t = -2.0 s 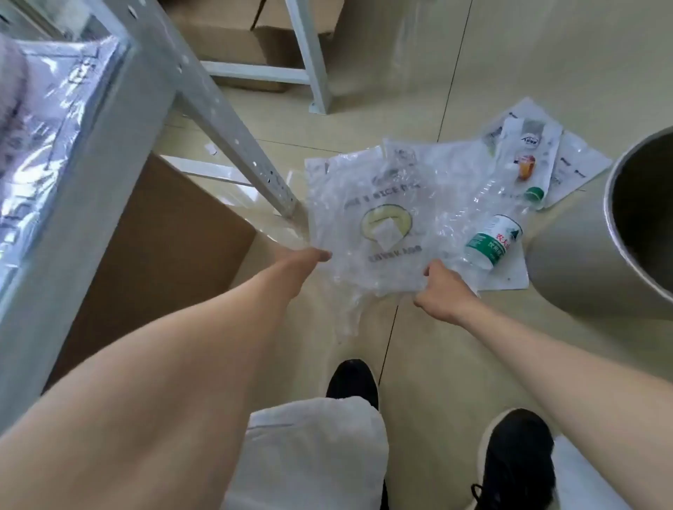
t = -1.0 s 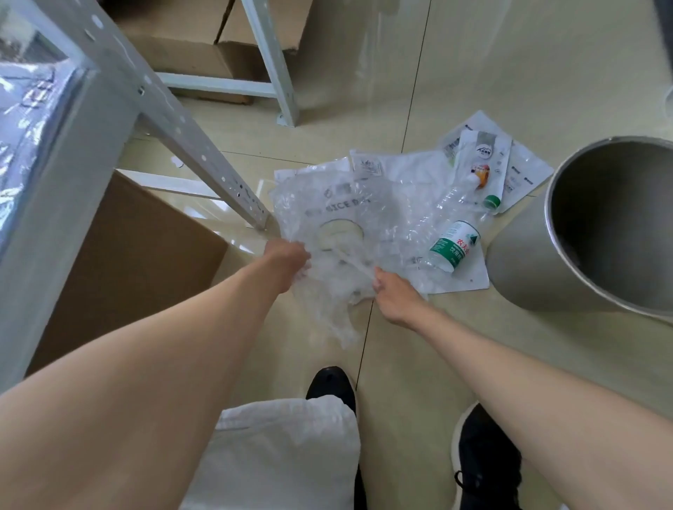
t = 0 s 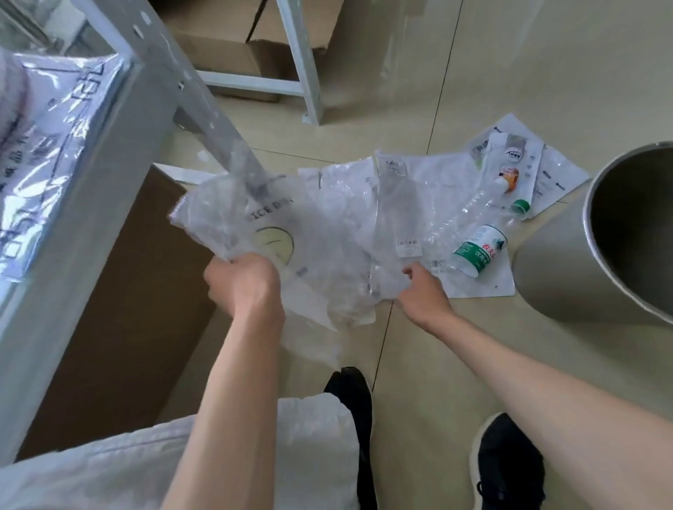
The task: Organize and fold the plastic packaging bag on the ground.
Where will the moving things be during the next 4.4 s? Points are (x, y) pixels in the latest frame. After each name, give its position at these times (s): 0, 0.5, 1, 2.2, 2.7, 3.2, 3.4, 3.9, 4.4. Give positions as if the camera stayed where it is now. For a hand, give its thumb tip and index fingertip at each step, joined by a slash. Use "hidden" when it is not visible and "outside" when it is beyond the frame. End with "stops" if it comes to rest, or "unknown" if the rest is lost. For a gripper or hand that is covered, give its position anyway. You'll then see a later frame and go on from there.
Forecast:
clear plastic bag with yellow smiley: (271, 242) (293, 245) (276, 234) (309, 195) (292, 180) (275, 166) (276, 174) (325, 203) (270, 143)
clear plastic bag with small label: (394, 226) (394, 229) (365, 255) (357, 209) hidden hidden hidden hidden hidden
white frosted packaging bag: (436, 216) (436, 216) (436, 216) (436, 216) (436, 216) (436, 216) (432, 218) (423, 166) (338, 238)
left hand: (236, 262)/(229, 256) (290, 270)/(294, 251) (318, 237)/(302, 238) (336, 165)/(333, 173) unknown
right hand: (401, 294)/(402, 272) (389, 275)/(401, 251) (350, 321)/(296, 273) (362, 201)/(367, 220) (386, 254)/(396, 242) (383, 275)/(427, 256) (412, 260)/(419, 264) (412, 213)/(385, 218) (405, 246)/(398, 234)

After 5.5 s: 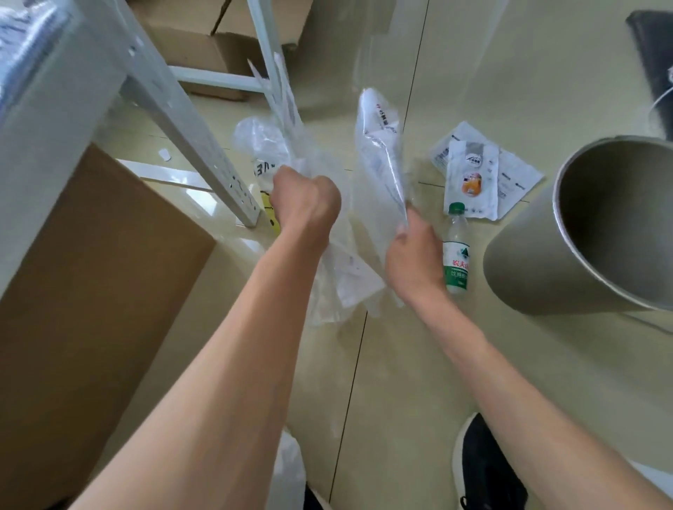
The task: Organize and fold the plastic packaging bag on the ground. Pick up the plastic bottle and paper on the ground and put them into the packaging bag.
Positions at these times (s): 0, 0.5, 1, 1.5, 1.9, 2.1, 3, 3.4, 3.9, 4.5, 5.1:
clear plastic bag with yellow smiley: (265, 184) (244, 171) (200, 188) (190, 179) (219, 211) (218, 198) (265, 177) (281, 155) (294, 172) (283, 185) (269, 193)
white frosted packaging bag: (345, 268) (302, 279) (308, 284) (293, 298) (322, 306) (314, 307) (338, 277) (329, 243) (347, 248) (341, 253) (365, 228)
packaging bag with Chinese text and gold stripe: (383, 168) (326, 140) (278, 169) (272, 159) (287, 185) (290, 180) (342, 171) (357, 158) (370, 166) (345, 155) (336, 183)
small translucent plastic bag: hidden hidden (336, 248) (336, 248) (350, 258) (364, 220) (323, 151) (339, 143) (355, 140) hidden hidden
snack packet with orange picture: (472, 179) (472, 179) (472, 179) (472, 179) (472, 179) (472, 179) (472, 179) (468, 171) (440, 175) (353, 184) (315, 178)
left hand: (308, 184)/(295, 173) (339, 163)/(301, 183) (246, 214)/(246, 201) (237, 211)/(241, 207) (263, 243)/(270, 231) (266, 236)/(273, 224) (299, 203)/(299, 197) (319, 185)/(321, 179) (333, 182)/(337, 177) (349, 138)/(310, 187) (323, 211)/(314, 201)
right hand: (410, 237)/(391, 209) (316, 258)/(287, 230) (392, 273)/(370, 249) (384, 290)/(382, 275) (366, 291)/(382, 286) (383, 252)/(388, 252) (412, 211)/(402, 202) (437, 202)/(461, 185) (442, 202)/(438, 204) (350, 228)/(332, 219) (423, 183)/(418, 171)

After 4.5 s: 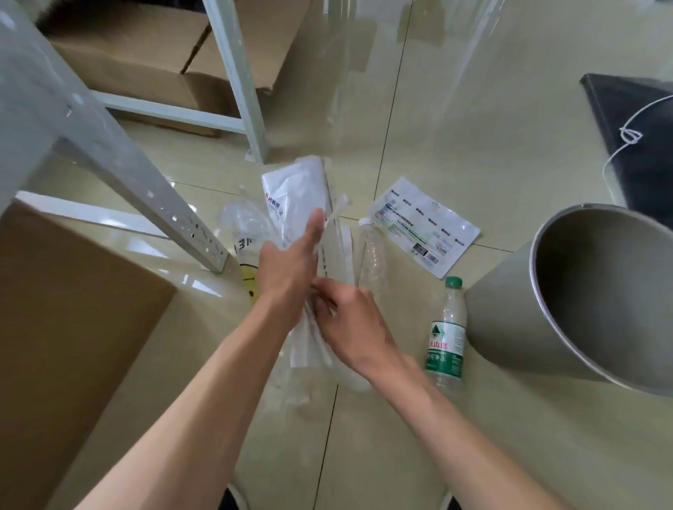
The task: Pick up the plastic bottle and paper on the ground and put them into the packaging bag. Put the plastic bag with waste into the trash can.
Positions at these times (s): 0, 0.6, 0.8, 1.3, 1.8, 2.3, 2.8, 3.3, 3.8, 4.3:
clear plastic bag with yellow smiley: (247, 247) (233, 249) (243, 254) (258, 250) (255, 255) (242, 263) (249, 263) (254, 248) (277, 235) (256, 179)
white frosted packaging bag: (307, 342) (336, 304) (341, 303) (356, 309) (356, 340) (355, 331) (355, 260) (376, 337) (384, 359) (429, 381)
packaging bag with Chinese text and gold stripe: (316, 221) (306, 241) (312, 240) (329, 235) (326, 240) (314, 248) (312, 217) (338, 256) (355, 242) (396, 189)
snack packet with orange picture: (324, 247) (285, 234) (289, 230) (305, 223) (301, 235) (286, 228) hidden hidden hidden hidden
white packet with black print: (425, 226) (425, 226) (425, 226) (421, 220) (372, 231) (296, 274) (296, 253) (336, 310) (350, 311) (439, 398)
clear bottle with white cap: (371, 263) (371, 263) (371, 263) (371, 263) (371, 263) (372, 233) (321, 259) (301, 275) (315, 274) (343, 261)
water bottle with green cap and label: (447, 339) (447, 339) (447, 339) (447, 339) (447, 339) (447, 339) (447, 339) (432, 342) (355, 290) (451, 307)
left hand: (319, 203)/(279, 243) (293, 268)/(283, 256) (296, 256)/(287, 246) (308, 257)/(297, 240) (308, 270)/(306, 259) (280, 272)/(281, 263) (296, 235)/(294, 249) (331, 268)/(287, 273) (346, 254)/(335, 257) (381, 212)/(362, 221)
right hand: (321, 294)/(301, 283) (399, 235)/(394, 223) (400, 257)/(429, 230) (428, 240)/(428, 223) (377, 260)/(368, 257) (377, 260)/(379, 246) (306, 311)/(332, 263) (417, 351)/(451, 347) (346, 268)/(366, 261) (379, 221)/(381, 261)

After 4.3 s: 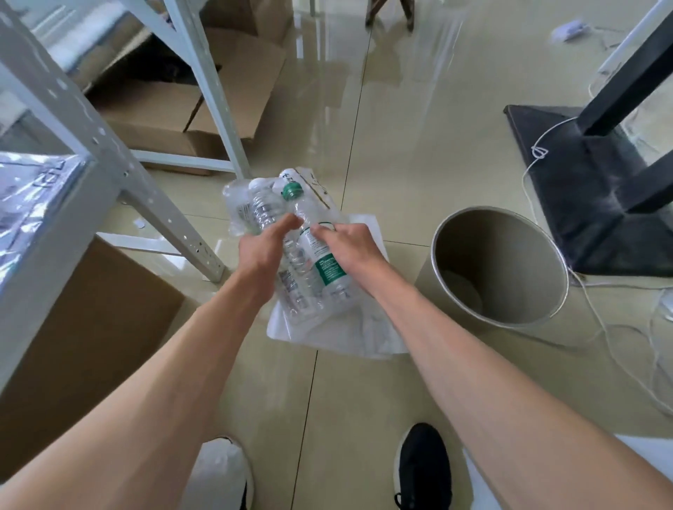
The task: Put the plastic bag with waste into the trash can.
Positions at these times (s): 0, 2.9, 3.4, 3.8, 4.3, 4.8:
white frosted packaging bag: (347, 315) (449, 261) (453, 277) (456, 281) (448, 280) (454, 258)
packaging bag with Chinese text and gold stripe: (318, 205) (515, 248) (512, 247) (488, 243) (476, 237) (451, 283)
clear bottle with white cap: (282, 242) (491, 305) stops
water bottle with green cap and label: (321, 252) (511, 276) stops
left hand: (308, 218)/(300, 225) (486, 236)/(481, 233) (493, 251)/(492, 232) (516, 225)/(443, 193) (426, 206)/(439, 196) (451, 261)/(456, 265)
right hand: (309, 224)/(319, 250) (533, 239)/(530, 268) (526, 235)/(567, 218) (519, 244)/(511, 235) (508, 253)/(504, 246) (493, 271)/(482, 265)

